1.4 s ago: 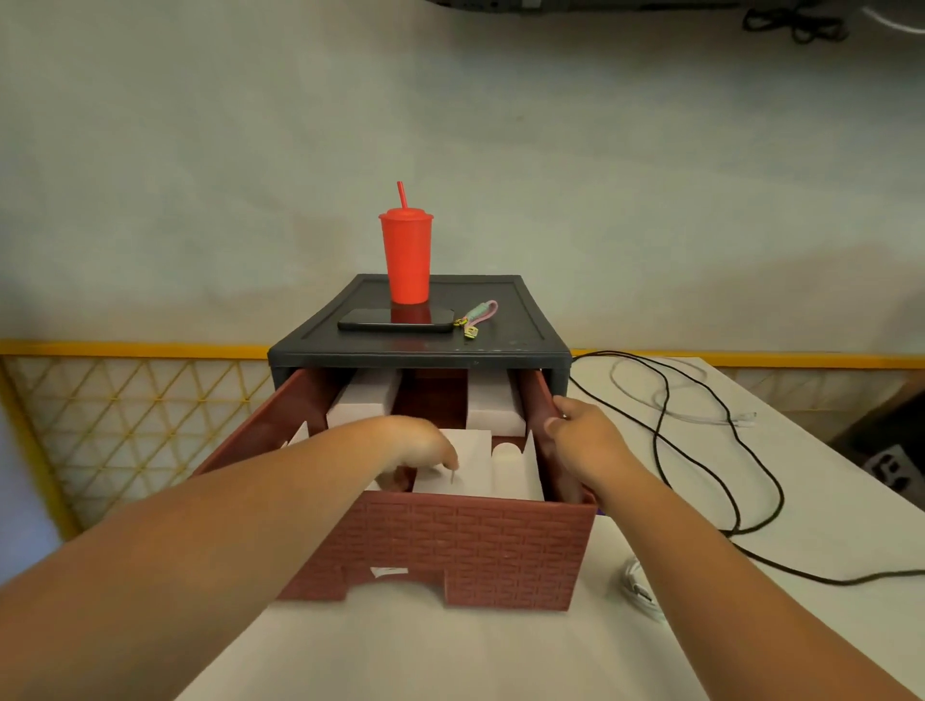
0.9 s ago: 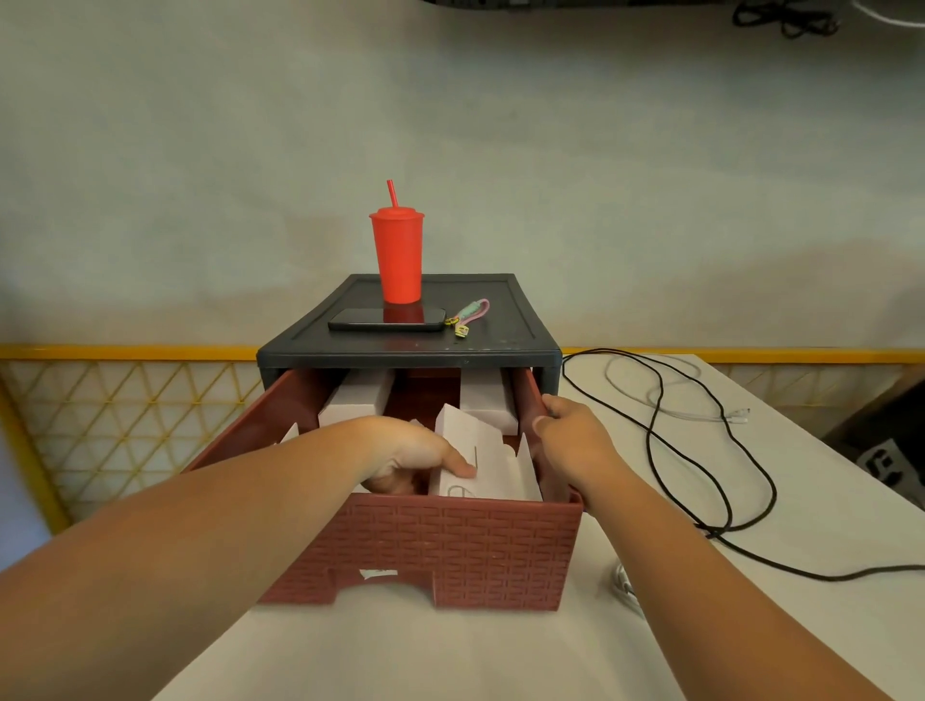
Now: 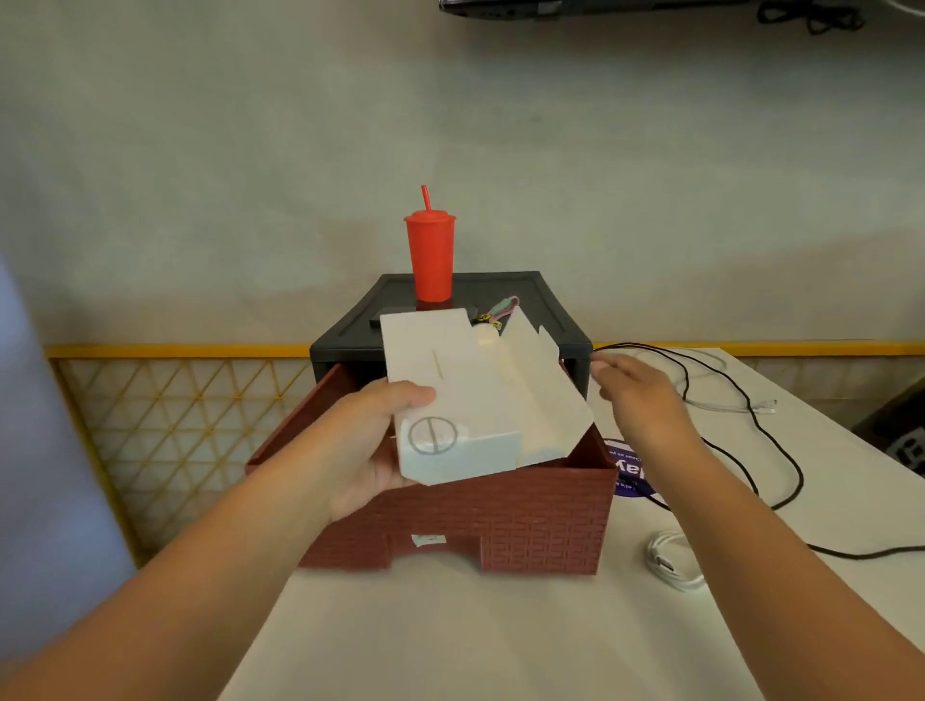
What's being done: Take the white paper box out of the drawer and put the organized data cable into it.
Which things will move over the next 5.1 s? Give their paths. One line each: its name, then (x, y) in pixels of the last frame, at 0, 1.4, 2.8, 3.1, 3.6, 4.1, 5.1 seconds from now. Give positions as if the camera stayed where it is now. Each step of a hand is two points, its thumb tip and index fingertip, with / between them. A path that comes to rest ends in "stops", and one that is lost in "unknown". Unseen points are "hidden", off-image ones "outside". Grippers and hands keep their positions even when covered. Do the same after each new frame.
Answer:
white paper box: (474, 396) (494, 652) (494, 657) (494, 657) (494, 657) (488, 561) (503, 476)
red woven plastic drawer: (448, 509) (448, 509) (451, 422) (446, 422) (439, 412) stops
left hand: (433, 398)/(443, 382) (395, 602)/(370, 557) (384, 431)/(316, 368) (389, 466)/(323, 398) (401, 599)/(396, 566) (449, 532)/(404, 459) (464, 494)/(415, 421)
right hand: (594, 359)/(584, 348) (575, 606)/(566, 558) (548, 408)/(561, 399) (541, 444)/(558, 433) (563, 628)/(555, 614) (519, 581)/(545, 500) (682, 521)/(678, 529)

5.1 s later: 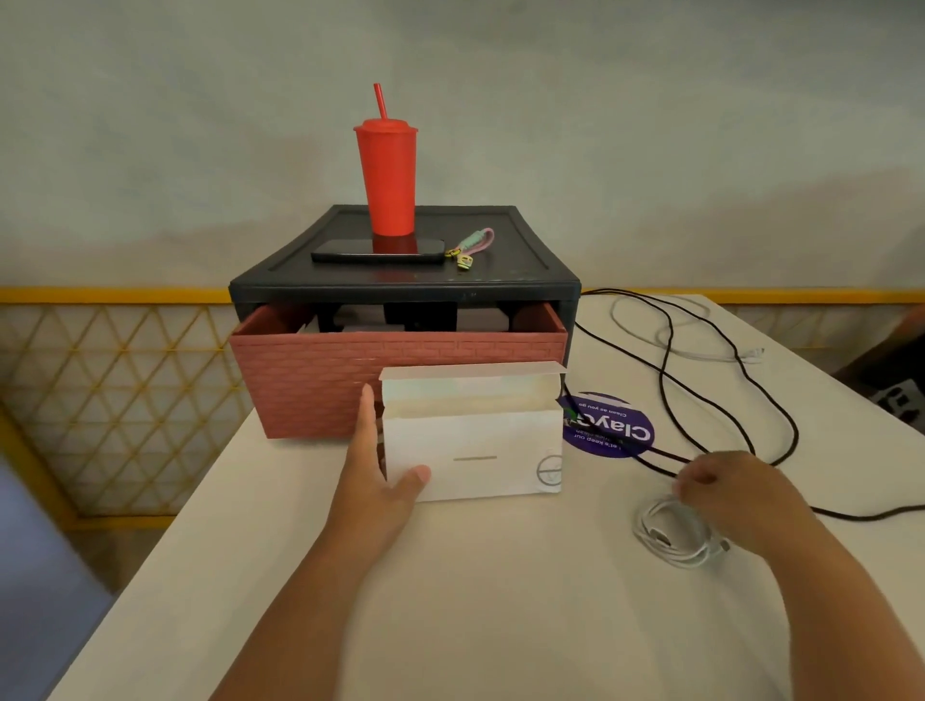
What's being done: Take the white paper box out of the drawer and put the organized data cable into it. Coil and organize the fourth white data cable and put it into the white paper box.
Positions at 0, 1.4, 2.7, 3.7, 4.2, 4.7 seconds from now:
white paper box: (473, 438) (538, 451) (469, 428) stops
small coiled white data cable: (679, 530) (603, 425) hidden hidden hidden hidden
long white data cable: (672, 328) (672, 328) (672, 328) (672, 328) (672, 328) (695, 348)
left hand: (426, 462)/(365, 377) (476, 488)/(456, 383) (395, 449)/(388, 386) (763, 464)/(734, 422) (759, 426)/(710, 368) (699, 403)/(675, 374)
right hand: (676, 485)/(672, 495) (614, 423)/(611, 412) (544, 460)/(546, 419) (804, 415)/(800, 393) (691, 375)/(685, 349) (746, 367)/(749, 376)

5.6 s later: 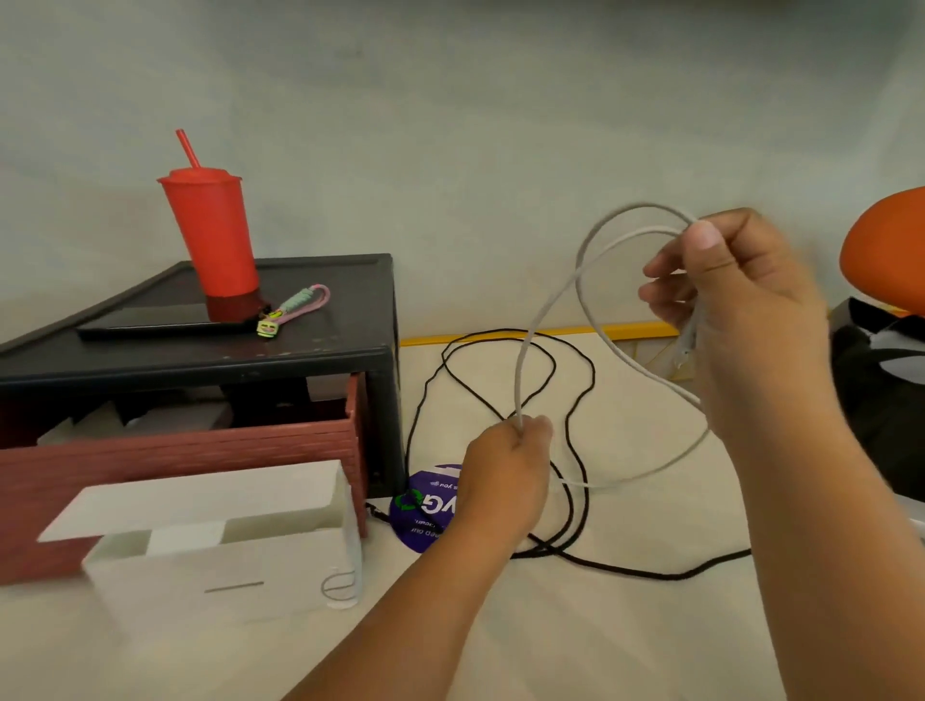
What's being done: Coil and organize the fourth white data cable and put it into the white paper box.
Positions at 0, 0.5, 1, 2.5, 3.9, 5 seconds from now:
long white data cable: (622, 325) outside outside outside (103, 499) (180, 412)
left hand: (538, 411)/(549, 456) outside/(280, 636) outside outside outside (31, 459)/(31, 461)
right hand: (683, 217)/(673, 250) outside outside outside (55, 373)/(10, 477) (190, 325)/(144, 392)

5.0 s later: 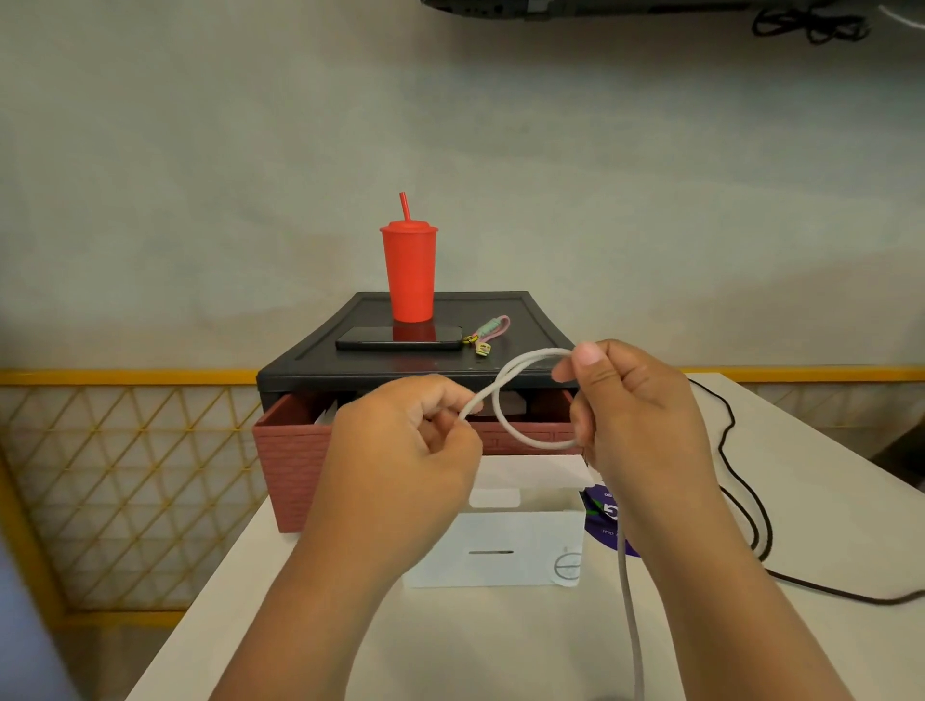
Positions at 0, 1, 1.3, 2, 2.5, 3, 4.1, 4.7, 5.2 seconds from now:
long white data cable: (535, 397) (492, 441) (421, 374) (487, 438) (451, 405) (425, 390) (451, 407) (415, 383) (470, 398)
left hand: (464, 419)/(499, 416) (466, 370)/(502, 419) (381, 339)/(437, 312) (552, 462)/(517, 478) (419, 357)/(489, 369) (375, 340)/(445, 333) (417, 349)/(496, 384) (391, 366)/(432, 316) (511, 419)/(536, 427)
right hand: (582, 334)/(551, 378) (491, 374)/(479, 417) (487, 414)/(441, 416) (511, 459)/(515, 479) (512, 384)/(516, 432) (465, 451)/(493, 492) (526, 368)/(505, 395) (469, 470)/(444, 464) (493, 507)/(444, 489)

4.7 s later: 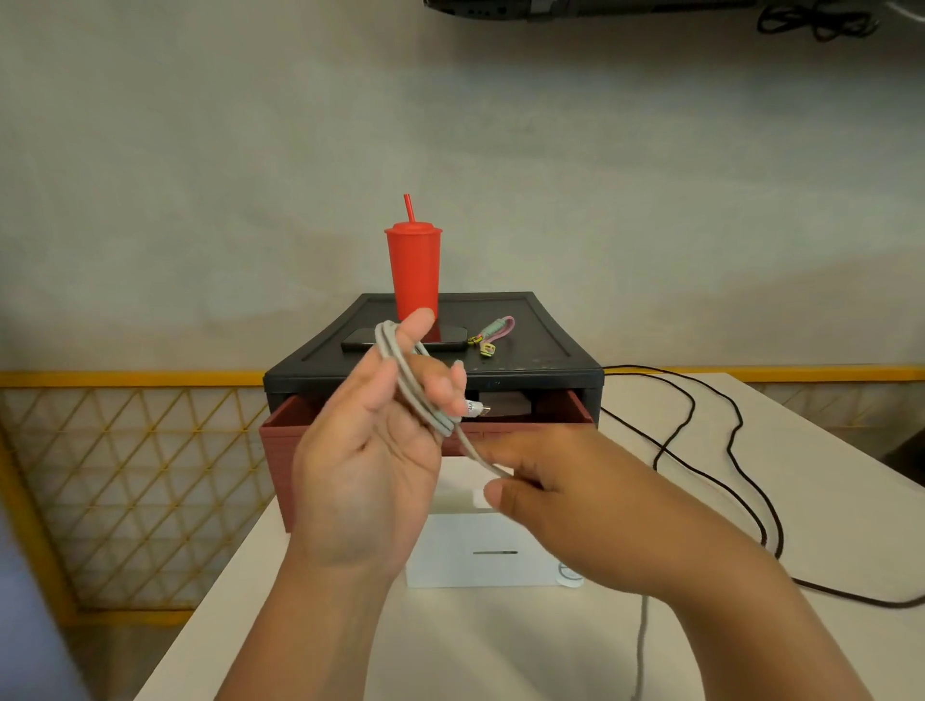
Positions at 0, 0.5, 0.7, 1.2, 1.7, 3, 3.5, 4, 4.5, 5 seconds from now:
long white data cable: (419, 383) (474, 399) (500, 438) (504, 431) (496, 417) (469, 420) (447, 422) (482, 398) (481, 393) (462, 388)
left hand: (396, 366)/(436, 317) (515, 419)/(540, 427) (574, 468)/(544, 487) (514, 434)/(528, 473) (467, 365)/(504, 418) (437, 361)/(455, 432) (450, 377)/(469, 416) (422, 338)/(465, 379) (422, 342)/(464, 378) (432, 346)/(468, 368)
right hand: (473, 470)/(449, 464) (498, 507)/(448, 489) (531, 468)/(543, 494) (572, 431)/(552, 439) (542, 366)/(528, 379) (509, 444)/(461, 417) (599, 352)/(590, 338) (526, 377)/(530, 392) (522, 407)/(486, 405) (466, 421)/(461, 396)

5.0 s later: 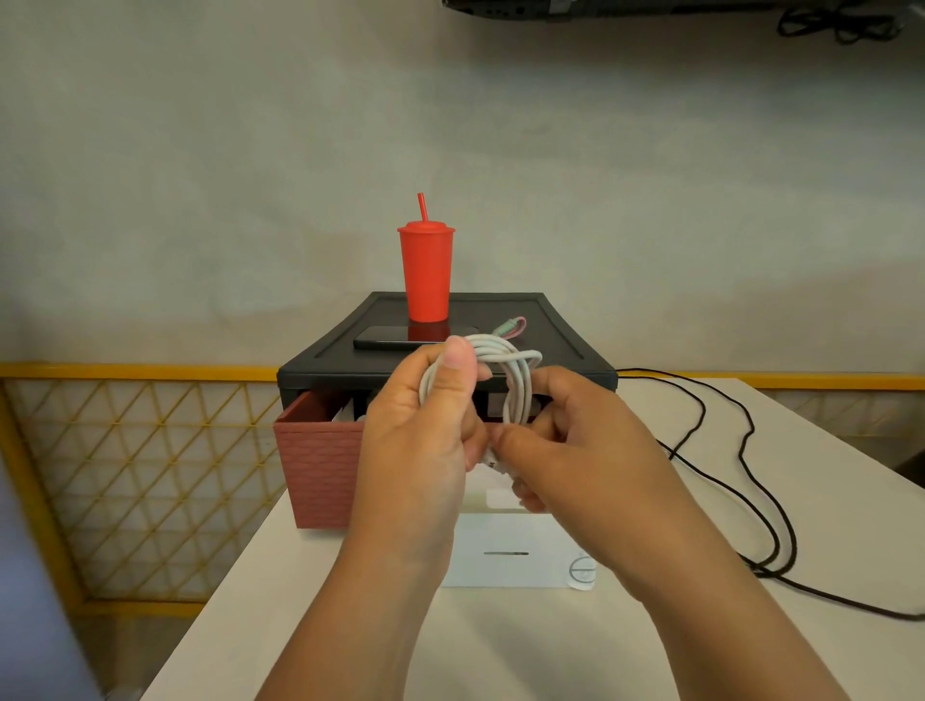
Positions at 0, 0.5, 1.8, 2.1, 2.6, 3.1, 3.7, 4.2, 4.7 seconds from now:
white paper box: (512, 543) (512, 543) (512, 543) (508, 536) (502, 537) (493, 541) (499, 534) (519, 552) (522, 628)
long white data cable: (484, 387) (442, 387) (544, 420) (550, 452) (503, 480) (468, 496) (472, 509) hidden hidden
left hand: (457, 345)/(491, 368) (377, 334)/(430, 357) (458, 440)/(463, 466) (447, 511)/(460, 448) (446, 510)/(455, 437) (456, 506)/(452, 432) (448, 503)/(448, 440) (454, 561)/(437, 502) (450, 613)/(432, 557)
right hand: (485, 421)/(481, 396) (476, 399)/(484, 376) (586, 407)/(592, 399) (595, 434)/(600, 425) (530, 450)/(531, 455) (500, 479)/(486, 473) (530, 466)/(528, 480) (574, 526)/(593, 495) (595, 590)/(600, 553)

